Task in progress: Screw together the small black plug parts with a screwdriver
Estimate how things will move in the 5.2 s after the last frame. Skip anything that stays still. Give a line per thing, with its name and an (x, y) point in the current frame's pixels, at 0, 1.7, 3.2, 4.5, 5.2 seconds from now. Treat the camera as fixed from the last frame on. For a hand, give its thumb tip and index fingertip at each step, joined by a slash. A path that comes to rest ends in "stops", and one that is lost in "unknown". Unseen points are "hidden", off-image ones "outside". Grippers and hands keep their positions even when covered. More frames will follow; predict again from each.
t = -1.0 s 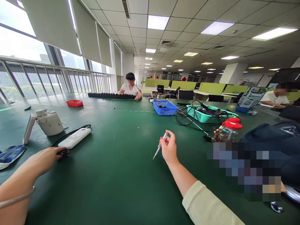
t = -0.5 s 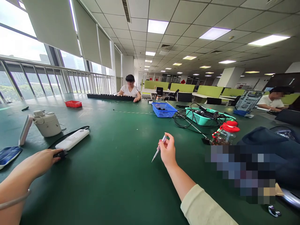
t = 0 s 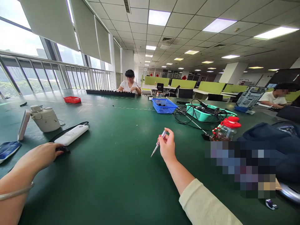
slim silver screwdriver: (158, 143) (159, 142) (158, 140) (158, 143) (152, 142)
right hand: (166, 134)/(170, 128) (163, 130)/(168, 134) (166, 131)/(170, 128) (167, 133)/(170, 134) (157, 140)/(157, 130)

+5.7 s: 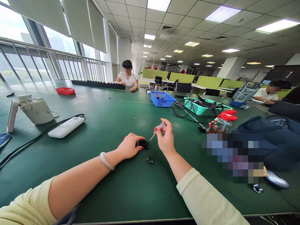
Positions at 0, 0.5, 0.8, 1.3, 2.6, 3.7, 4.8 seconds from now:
slim silver screwdriver: (157, 131) (153, 131) (156, 131) (153, 134) (148, 137) (161, 136) (161, 138)
black plug housing: (143, 144) (143, 144) (143, 144) (143, 144) (141, 143) (143, 144) (145, 152)
small black plug insert with metal terminals: (150, 161) (150, 161) (150, 161) (150, 161) (150, 161) (150, 161) (149, 153)
left hand: (149, 146)/(152, 139) (149, 146)/(152, 138) (149, 146)/(152, 137) (150, 147)/(151, 136) (149, 146)/(152, 139) (143, 141)/(142, 137) (157, 157)/(158, 149)
right hand: (163, 127)/(167, 119) (160, 128)/(161, 120) (162, 128)/(165, 120) (156, 131)/(159, 124) (155, 133)/(155, 124) (170, 127)/(174, 124) (169, 129)/(173, 126)

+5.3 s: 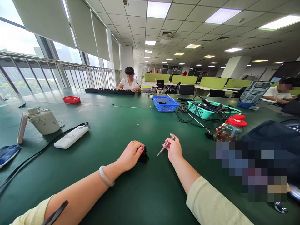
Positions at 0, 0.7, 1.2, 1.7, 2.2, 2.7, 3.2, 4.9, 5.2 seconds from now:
black plug housing: (144, 157) (149, 160) (118, 163) (62, 151) (63, 154) (63, 154) hidden hidden hidden
small black plug insert with metal terminals: (145, 150) hidden hidden hidden (60, 142) hidden hidden hidden hidden
left hand: (150, 145)/(152, 149) (155, 159)/(159, 159) (125, 163)/(130, 161) (78, 147)/(79, 147) (65, 136)/(71, 137) (73, 143)/(75, 147) (73, 147)/(71, 146) (75, 148)/(75, 144) (74, 146)/(75, 145)

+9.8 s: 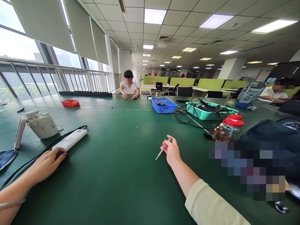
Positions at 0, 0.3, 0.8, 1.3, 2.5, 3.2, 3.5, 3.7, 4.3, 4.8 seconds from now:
left hand: (74, 151)/(73, 151) (77, 153)/(75, 151) (62, 160)/(63, 152) unknown

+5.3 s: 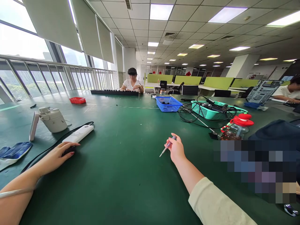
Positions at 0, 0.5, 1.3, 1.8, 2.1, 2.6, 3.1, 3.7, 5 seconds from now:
black plug housing: (69, 151) (71, 152) (70, 151) (67, 151) (66, 151) (66, 151) (67, 151) (67, 149) (152, 153)
left hand: (83, 150)/(86, 144) (85, 152)/(88, 146) (83, 152)/(85, 146) (81, 153)/(82, 146) (79, 151)/(81, 145) (78, 151)/(80, 145) (79, 152)/(81, 146) (79, 147)/(80, 145) (159, 154)/(161, 151)

